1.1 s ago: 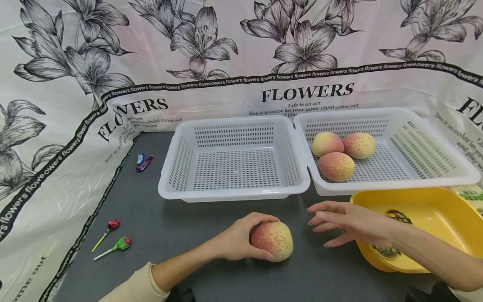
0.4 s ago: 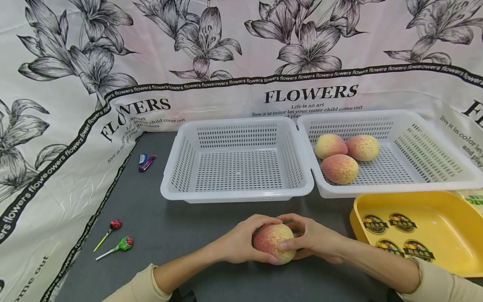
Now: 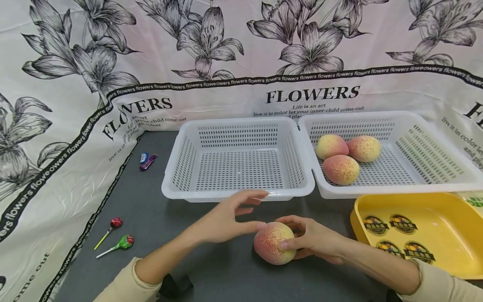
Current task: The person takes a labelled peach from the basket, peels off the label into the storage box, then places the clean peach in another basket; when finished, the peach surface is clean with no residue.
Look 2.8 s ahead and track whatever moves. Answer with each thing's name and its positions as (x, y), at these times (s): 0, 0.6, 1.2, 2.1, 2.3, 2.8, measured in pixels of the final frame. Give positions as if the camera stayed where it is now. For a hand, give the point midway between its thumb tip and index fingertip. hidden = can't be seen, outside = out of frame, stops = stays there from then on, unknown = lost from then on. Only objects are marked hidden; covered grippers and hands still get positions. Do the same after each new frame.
pink and yellow peach: (275, 243) (275, 243) (275, 243) (362, 164) (378, 156) (380, 167)
left hand: (268, 207) (177, 138) (184, 155) stops

